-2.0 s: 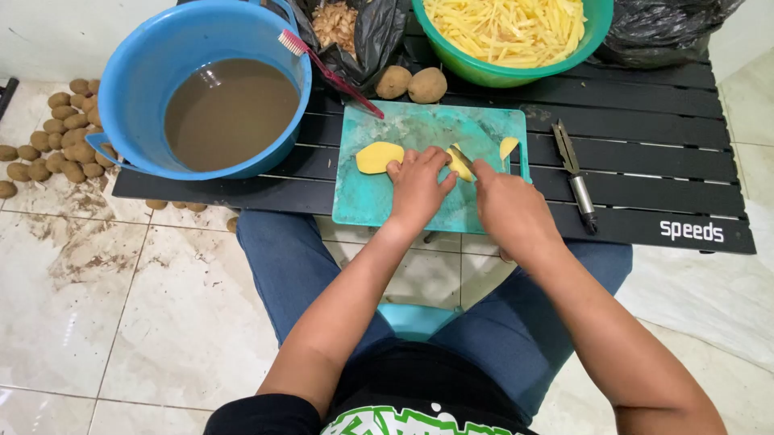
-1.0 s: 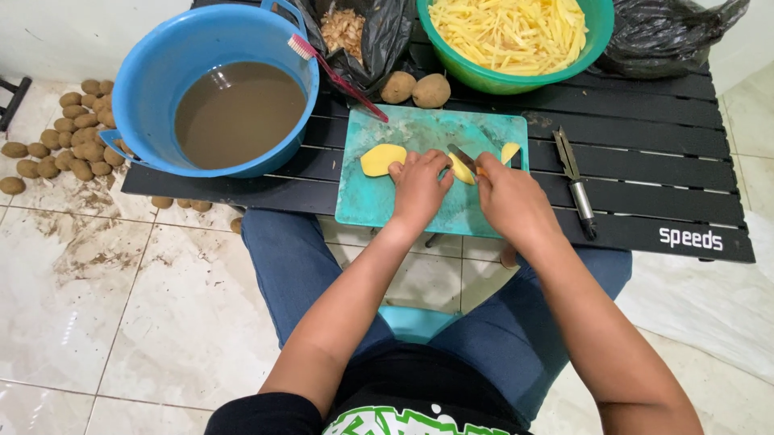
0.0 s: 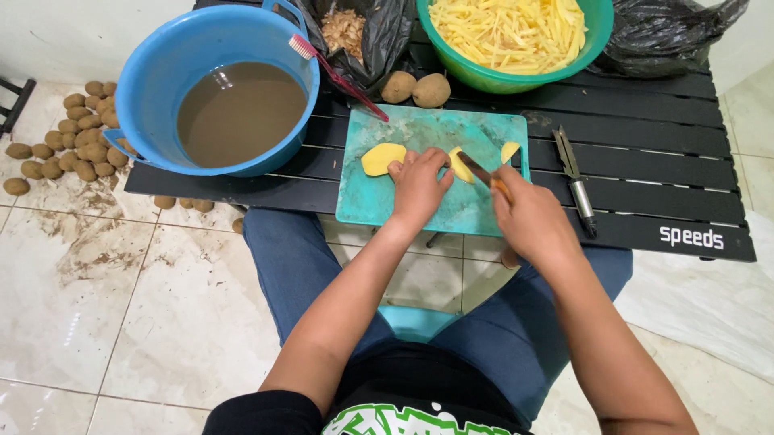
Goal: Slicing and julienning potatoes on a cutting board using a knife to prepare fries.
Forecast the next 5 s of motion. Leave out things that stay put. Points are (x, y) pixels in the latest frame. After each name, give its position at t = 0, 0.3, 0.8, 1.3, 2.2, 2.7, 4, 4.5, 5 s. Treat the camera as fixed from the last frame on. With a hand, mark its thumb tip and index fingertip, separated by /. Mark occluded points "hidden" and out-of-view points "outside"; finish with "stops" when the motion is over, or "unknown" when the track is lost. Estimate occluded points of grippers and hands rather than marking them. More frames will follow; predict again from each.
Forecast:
orange-handled knife: (489, 179) (475, 172) (480, 185) (488, 202) (499, 190) (501, 195) (497, 161) stops
stack of peeled potato slices: (460, 164) (460, 167) (459, 163) (461, 163) (458, 163) (460, 166) (506, 31) hidden hidden
left hand: (450, 174)/(447, 171) (450, 174)/(449, 171) (451, 174)/(450, 172) (452, 173)/(449, 174) (445, 168)/(445, 161) (462, 148)/(444, 155) (515, 38)/(494, 19) (524, 43)/(521, 15) (471, 43)/(520, 15)
right hand: (495, 195)/(491, 181) (482, 183)/(476, 171) (487, 199)/(481, 184) (496, 215)/(488, 199) (509, 193)/(505, 181) (510, 198)/(504, 187) (506, 176)/(500, 162) stops

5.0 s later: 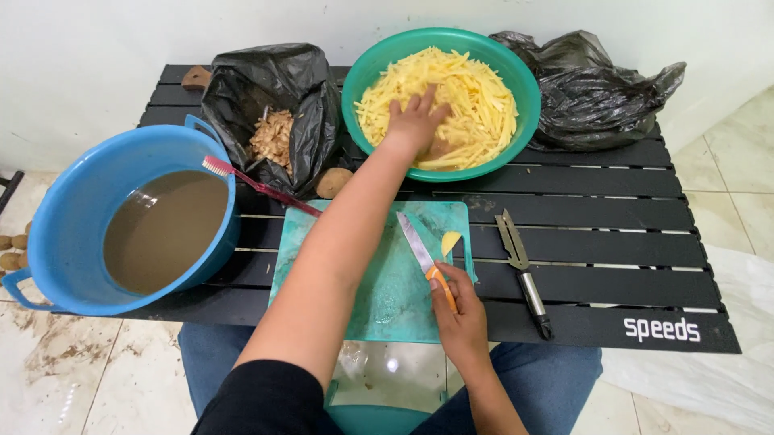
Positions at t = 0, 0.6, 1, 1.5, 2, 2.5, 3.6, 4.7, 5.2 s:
orange-handled knife: (427, 265) (430, 264) (455, 256) (467, 258) (495, 261) (495, 264) (422, 276) (412, 282) (409, 292)
small peeled potato wedge: (450, 242) (450, 242) (450, 242) (450, 242) (450, 242) hidden (394, 270) stops
left hand: (403, 135)/(451, 104) (452, 161)/(447, 120) (445, 149)/(442, 132) (429, 105)/(446, 108) (468, 202)/(460, 193) (452, 231)/(445, 223) (396, 272)/(390, 260) stops
right hand: (436, 285)/(431, 267) (439, 284)/(435, 264) (464, 280)/(462, 261) (471, 281)/(474, 261) (502, 285)/(507, 266) (504, 288)/(507, 268) (429, 290)/(426, 272) (420, 296)/(417, 278) (416, 311)/(417, 294)

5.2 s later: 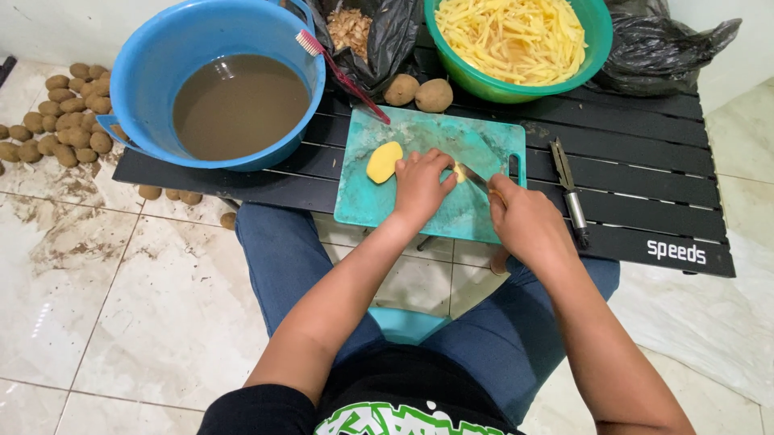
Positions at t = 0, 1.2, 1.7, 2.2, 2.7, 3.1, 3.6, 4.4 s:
orange-handled knife: (485, 185) (482, 181) (505, 209) (513, 189) (510, 185) (516, 156) (511, 159) (518, 157)
small peeled potato wedge: (458, 173) (458, 174) (460, 171) (461, 171) (460, 160) (438, 156) hidden hidden
left hand: (455, 177)/(450, 170) (453, 176)/(451, 171) (454, 176)/(451, 171) (452, 176)/(459, 168) (450, 156)/(445, 148) (436, 124)/(466, 144) (517, 21)/(521, 35) (513, 30)/(517, 41)
right hand: (493, 200)/(489, 189) (490, 194)/(486, 183) (515, 222)/(509, 208) (529, 191)/(522, 182) (522, 189)/(515, 179) (527, 169)/(518, 147) (516, 177)/(518, 163) (523, 177)/(525, 161)

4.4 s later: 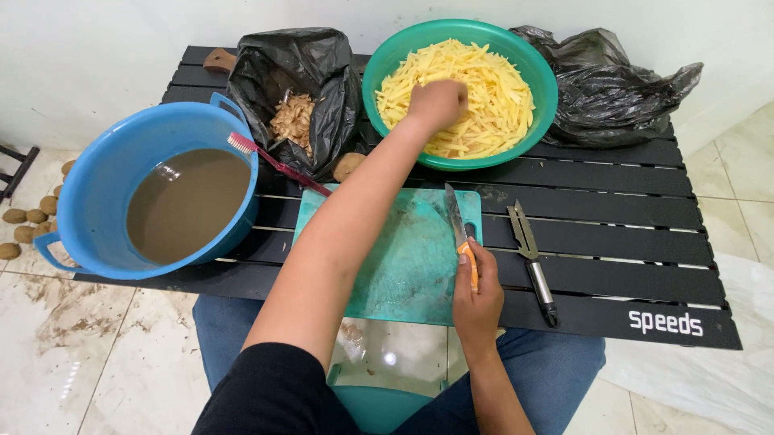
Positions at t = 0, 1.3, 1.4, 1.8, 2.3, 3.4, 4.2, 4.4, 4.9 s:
orange-handled knife: (461, 239) (459, 248) (458, 248) (458, 250) (443, 250) (410, 260) (429, 324) (439, 316) (430, 299)
peeled potato half: hidden (334, 253) (345, 248) (391, 267) stops
left hand: (455, 103)/(461, 112) (348, 258)/(346, 234) (353, 250)/(353, 228) (392, 277)/(397, 259) (397, 285)/(388, 249) stops
right hand: (466, 261)/(470, 242) (465, 267)/(469, 248) (466, 267)/(470, 249) (465, 265)/(470, 247) (455, 266)/(455, 249) (416, 268)/(412, 249) (432, 342)/(427, 320) (446, 334)/(444, 312) (439, 318)/(436, 298)

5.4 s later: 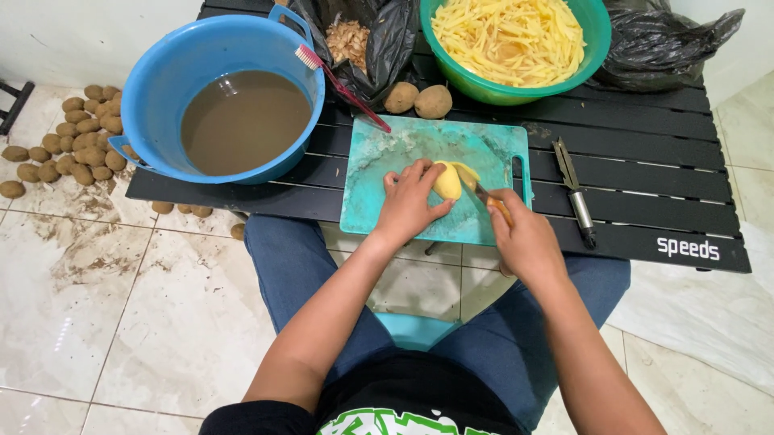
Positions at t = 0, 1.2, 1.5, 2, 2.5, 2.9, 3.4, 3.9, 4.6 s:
orange-handled knife: (486, 198) (472, 174) (477, 190) (497, 229) (502, 203) (470, 178) (459, 178) (464, 179) (469, 182)
right hand: (492, 213)/(487, 195) (477, 182)/(468, 170) (482, 204)/(477, 187) (500, 243)/(494, 232) (510, 219)/(505, 199) (473, 191)/(469, 178) (461, 191)/(460, 178) (461, 192)/(472, 192) (472, 194)/(484, 201)

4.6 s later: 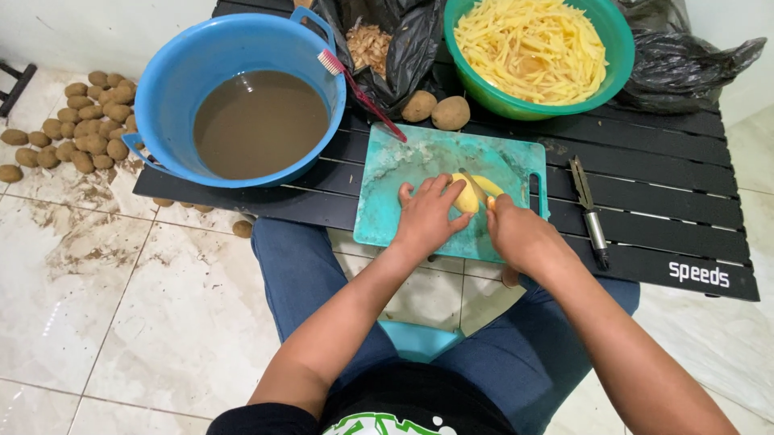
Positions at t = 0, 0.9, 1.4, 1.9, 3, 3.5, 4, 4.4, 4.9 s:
orange-handled knife: (486, 199) (487, 216) (514, 259) (503, 221) (487, 210) (484, 208) (476, 204) (484, 216) (517, 259)
right hand: (489, 212)/(499, 218) (487, 231)/(495, 236) (517, 276)/(525, 282) (503, 238)/(508, 235) (488, 227)/(493, 234) (485, 223)/(492, 231) (475, 223)/(482, 224) (489, 235)/(492, 237) (520, 278)/(525, 282)

